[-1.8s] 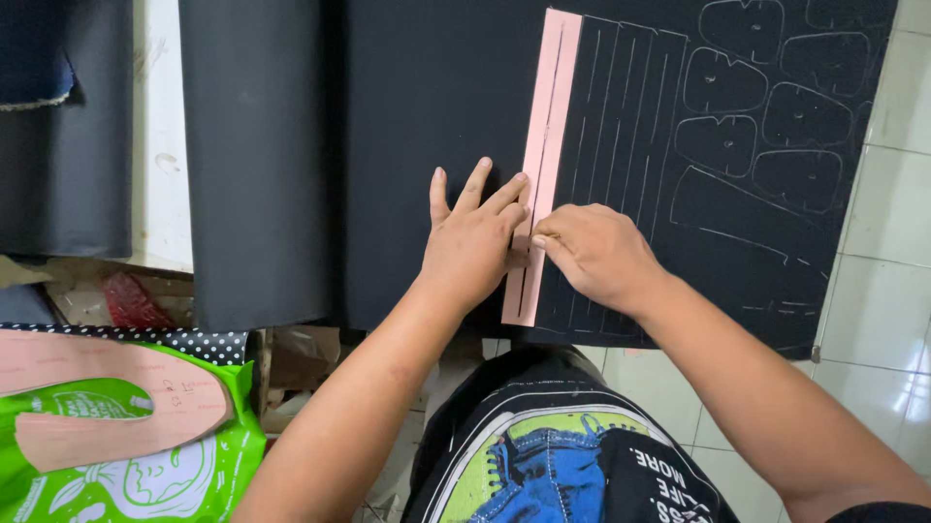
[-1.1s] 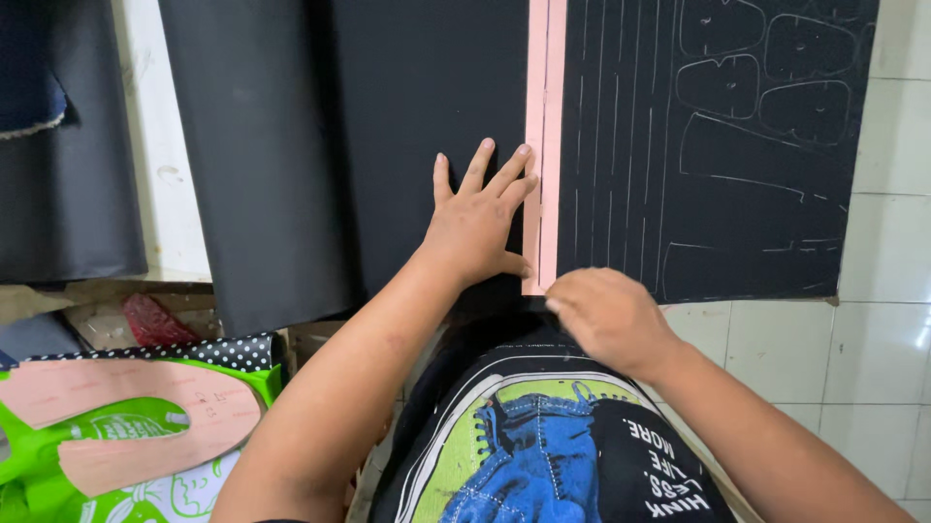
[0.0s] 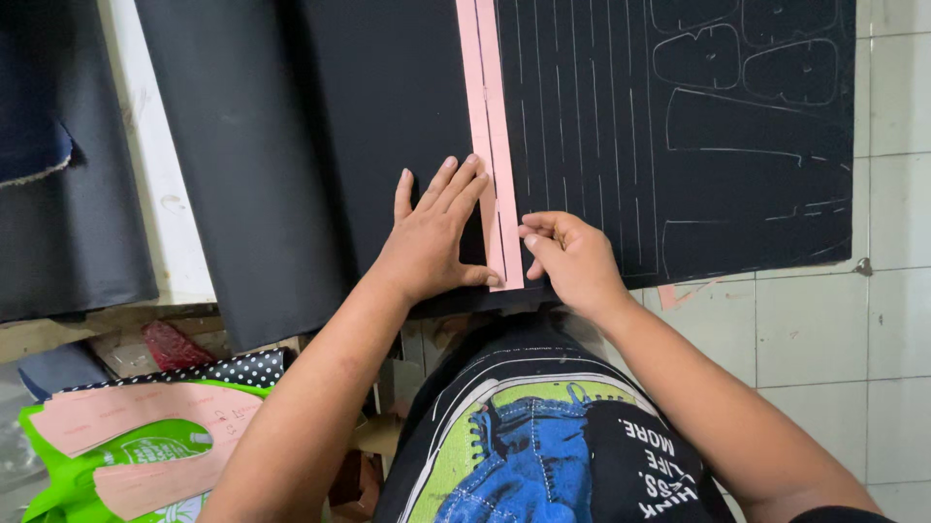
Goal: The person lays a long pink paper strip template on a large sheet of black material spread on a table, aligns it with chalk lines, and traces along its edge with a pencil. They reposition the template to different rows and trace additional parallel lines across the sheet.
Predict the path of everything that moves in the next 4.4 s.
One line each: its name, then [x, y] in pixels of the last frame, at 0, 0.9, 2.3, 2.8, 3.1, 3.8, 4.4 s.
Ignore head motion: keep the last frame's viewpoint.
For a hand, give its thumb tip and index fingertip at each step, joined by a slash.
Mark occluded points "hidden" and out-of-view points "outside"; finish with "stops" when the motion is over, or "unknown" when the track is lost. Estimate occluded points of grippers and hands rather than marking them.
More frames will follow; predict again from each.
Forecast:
left hand: [496, 293]/[485, 171] [481, 305]/[480, 192] stops
right hand: [532, 239]/[525, 221] [511, 241]/[508, 224] [507, 254]/[507, 217] [508, 253]/[507, 216] [526, 269]/[516, 236] [516, 291]/[510, 238] [510, 291]/[507, 240]

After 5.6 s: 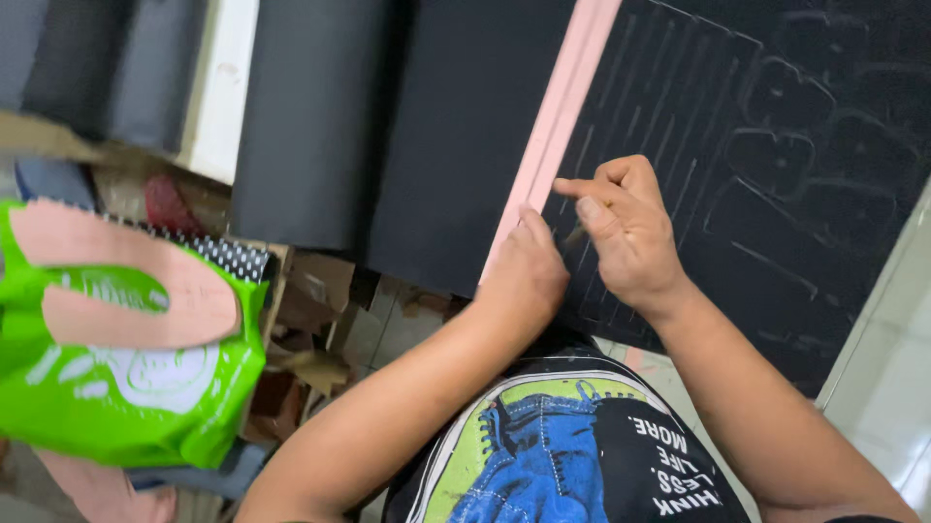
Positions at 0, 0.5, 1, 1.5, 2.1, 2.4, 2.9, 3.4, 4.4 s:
long pink paper strip template: [547, 138] [562, 125] [561, 126] [564, 119] [564, 119] [564, 119] [564, 119] [553, 123] [541, 134]
thin gold marking pencil: hidden hidden hidden hidden [849, 141] [872, 1] [751, 54] [624, 111] [566, 186]
large black sheet of material: [617, 137] [617, 137] [617, 137] [617, 137] [644, 100] [643, 102] [624, 130] stops
left hand: [544, 256]/[526, 216] [572, 289]/[572, 264] [565, 281]/[560, 252] [505, 199]/[499, 156] [504, 144]/[494, 93] [517, 142]/[502, 88] [529, 138]/[509, 75] [534, 170]/[559, 69] [497, 214]/[533, 104]
right hand: [581, 204]/[562, 190] [480, 277]/[485, 272] [497, 254]/[492, 253] [785, 168]/[823, 135] [821, 132]/[848, 117] [844, 7]/outside outside [594, 109]/[612, 70] [537, 188]/[553, 139]

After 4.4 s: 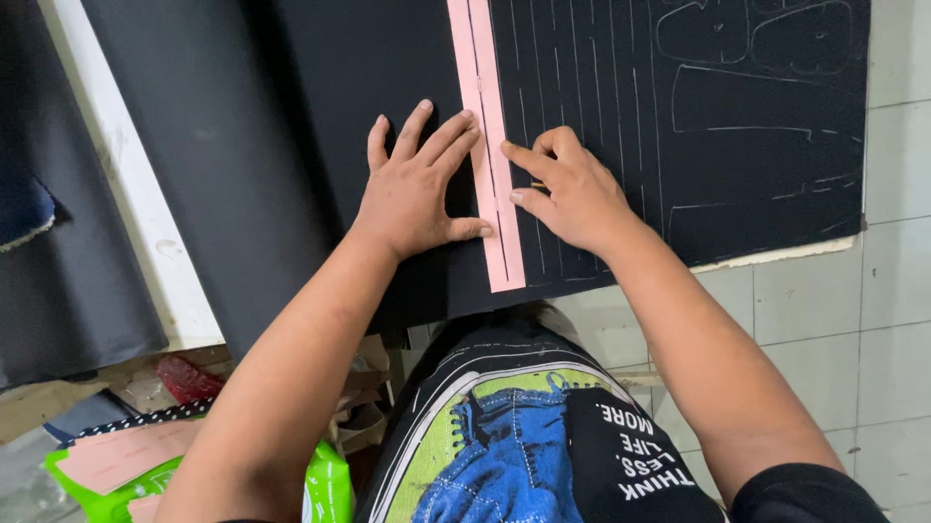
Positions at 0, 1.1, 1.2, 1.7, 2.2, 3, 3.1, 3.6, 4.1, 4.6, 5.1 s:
long pink paper strip template: [487, 134] [486, 117] [486, 116] [485, 117] [492, 129] [493, 123] [495, 125] [488, 110] [488, 119] stops
thin gold marking pencil: [540, 185] hidden hidden hidden hidden hidden [468, 164] outside outside outside [479, 53]
left hand: [493, 242]/[473, 130] [502, 286]/[493, 229] [501, 287]/[494, 229] [497, 276]/[494, 229] [533, 274]/[510, 240] [541, 276]/[533, 257] [526, 228]/[509, 202] [493, 212]/[474, 143] [492, 202]/[472, 144] [482, 198]/[478, 140] [467, 207]/[478, 141]
right hand: [515, 200]/[506, 150] outside outside outside [477, 180]/[475, 180] [471, 226]/[471, 227] [465, 174]/[466, 177] outside outside outside [469, 62]/[474, 64]

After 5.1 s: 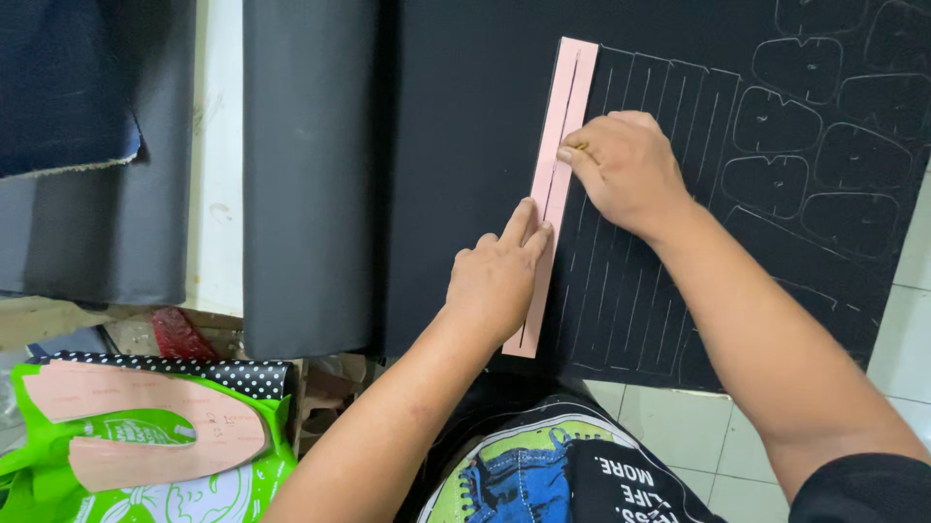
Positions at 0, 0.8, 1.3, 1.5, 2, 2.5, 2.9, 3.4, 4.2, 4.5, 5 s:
long pink paper strip template: [550, 195] [551, 207] [552, 214] [552, 213] [544, 221] [552, 221] [564, 225] [568, 236] [526, 237] [508, 229] [505, 227]
thin gold marking pencil: [576, 148] [542, 280] [535, 338] [526, 379] [525, 380] [554, 394] [665, 344] [685, 294] hidden hidden hidden
left hand: [514, 279]/[545, 222] [509, 286]/[528, 240] [514, 331]/[532, 241] [516, 332]/[532, 243] [509, 360]/[529, 259] [513, 355]/[533, 257] [564, 351]/[542, 262] [521, 331]/[497, 285] [516, 350]/[502, 314] [486, 347]/[479, 306] [474, 344]/[468, 290]
right hand: [565, 153]/[567, 155] [543, 285]/[549, 281] [538, 342]/[540, 333] [533, 398]/[536, 388] [539, 404]/[530, 391] [559, 405]/[558, 397] [662, 349]/[656, 326] [675, 313]/[685, 277] [634, 315]/[642, 277] [579, 332]/[583, 291] [562, 326]/[567, 285]

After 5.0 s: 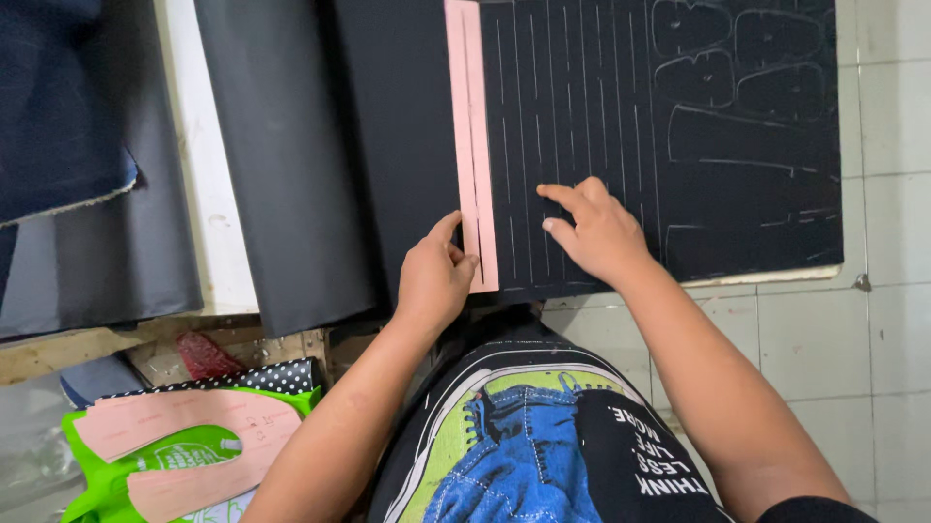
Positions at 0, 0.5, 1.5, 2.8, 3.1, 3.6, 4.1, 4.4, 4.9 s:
long pink paper strip template: [473, 145] [468, 146] [468, 144] [467, 146] [472, 151] [480, 153] [463, 128] [460, 125] [460, 120]
thin gold marking pencil: hidden hidden hidden hidden hidden [455, 260] [451, 55] outside outside
left hand: [473, 259]/[456, 213] [470, 261]/[451, 213] [460, 264]/[460, 202] [458, 259]/[467, 242] [521, 288]/[516, 261] [537, 309]/[539, 291] [480, 213]/[471, 174] [471, 218]/[461, 155] [470, 209]/[460, 147]
right hand: [549, 228]/[543, 191] [545, 228]/[541, 192] [489, 257]/[488, 201] [490, 215]/[486, 201] [453, 243]/[458, 245] [455, 269]/[458, 271] [446, 49]/[450, 59] outside outside

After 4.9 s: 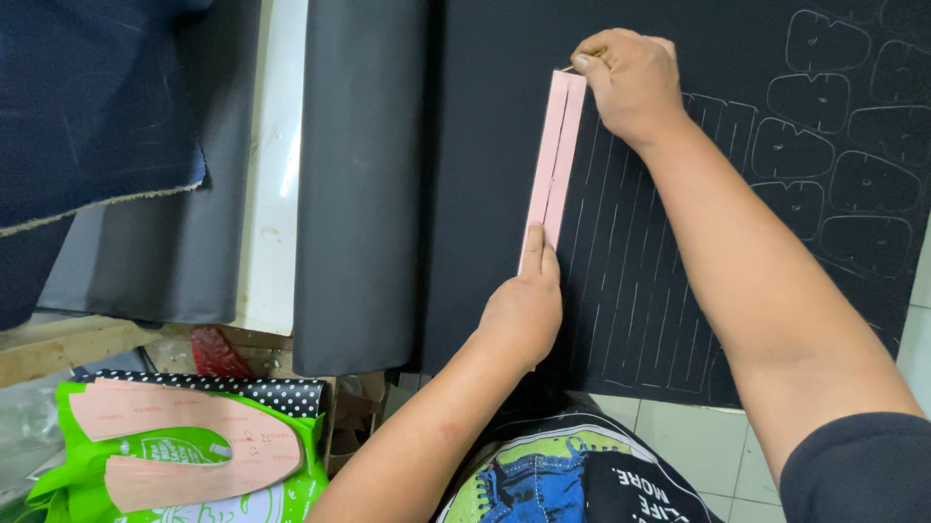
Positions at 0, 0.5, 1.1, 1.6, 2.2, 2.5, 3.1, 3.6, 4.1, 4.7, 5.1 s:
long pink paper strip template: [545, 215] [545, 218] [544, 227] [538, 234] [532, 240] [554, 251] [569, 255] [588, 256] [629, 235] [624, 210] outside
thin gold marking pencil: [585, 60] [591, 82] [572, 194] [554, 313] [526, 402] [585, 450] [566, 437] [853, 514] outside outside outside
left hand: [533, 308]/[537, 241] [516, 296]/[541, 243] [517, 314]/[521, 268] [504, 335]/[520, 270] [494, 362]/[522, 265] [510, 381]/[530, 296] [525, 392]/[543, 293] [580, 355]/[561, 305] [607, 317]/[587, 320] [632, 272]/[607, 306] outside/[918, 234]
right hand: [586, 58]/[580, 64] [587, 77]/[582, 83] [568, 192]/[566, 190] [549, 314]/[545, 310] [530, 417]/[531, 408] [586, 461]/[586, 445] [567, 455]/[566, 442] [873, 522]/[854, 506] outside outside outside

